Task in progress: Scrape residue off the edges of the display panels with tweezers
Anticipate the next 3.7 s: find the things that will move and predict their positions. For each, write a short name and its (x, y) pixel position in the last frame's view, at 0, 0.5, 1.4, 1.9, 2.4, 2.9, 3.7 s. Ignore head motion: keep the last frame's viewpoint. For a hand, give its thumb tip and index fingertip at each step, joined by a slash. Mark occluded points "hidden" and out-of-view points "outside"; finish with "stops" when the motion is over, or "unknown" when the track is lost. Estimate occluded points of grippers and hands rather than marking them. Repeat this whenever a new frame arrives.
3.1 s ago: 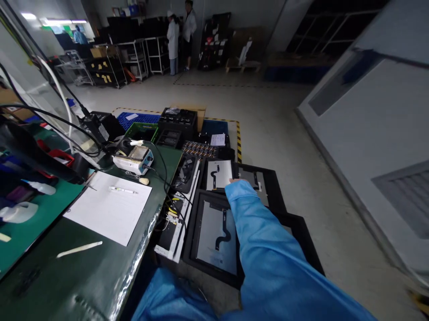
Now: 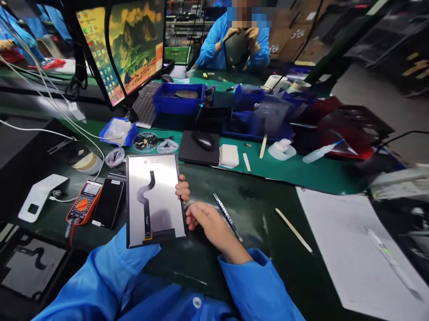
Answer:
silver-backed display panel with black flex cable: (155, 199) (159, 200) (160, 202) (160, 204) (159, 205) (160, 208) (160, 204)
left hand: (181, 178)/(182, 179) (175, 177)/(185, 178) (175, 176)/(185, 178) (175, 176)/(186, 177) (173, 178)/(187, 179) (172, 179)/(191, 181) (173, 176)/(189, 174)
right hand: (192, 205)/(189, 216) (182, 217)/(189, 209) (181, 217)/(185, 216) (181, 218)/(185, 221) (180, 218)/(185, 223) (179, 220)/(186, 226) (184, 215)/(179, 210)

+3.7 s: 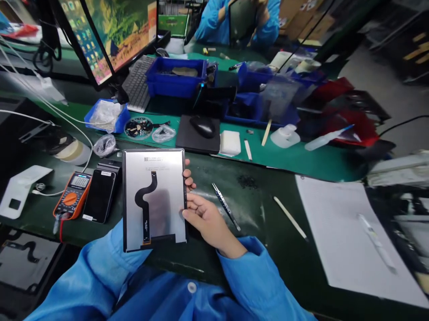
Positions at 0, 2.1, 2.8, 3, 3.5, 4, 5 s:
silver-backed display panel with black flex cable: (154, 198) (167, 207) (166, 209) (166, 207) (162, 205) (165, 210) (169, 217)
left hand: (169, 166)/(186, 164) (183, 182)/(190, 165) (178, 180)/(189, 163) (170, 176)/(193, 164) (171, 174)/(192, 162) unknown
right hand: (181, 210)/(176, 204) (187, 195)/(187, 196) (188, 197)/(189, 199) (189, 198)/(190, 200) (192, 201)/(195, 204) (190, 198)/(189, 200) (188, 200)/(189, 200)

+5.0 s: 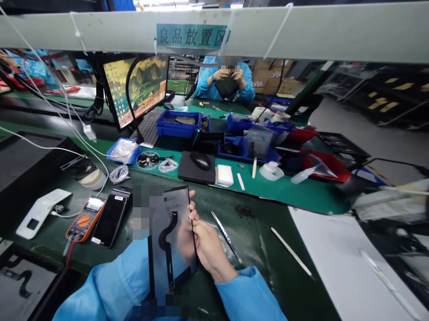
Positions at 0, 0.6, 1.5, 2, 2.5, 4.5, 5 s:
silver-backed display panel with black flex cable: (172, 239) (174, 234) (173, 235) (172, 236) (172, 240) (155, 217) (152, 217)
left hand: (186, 212)/(182, 190) (174, 206)/(180, 197) (185, 212)/(185, 197) (188, 216)/(184, 200) (179, 209)/(187, 199) (164, 196)/(173, 199) (165, 198)/(172, 197)

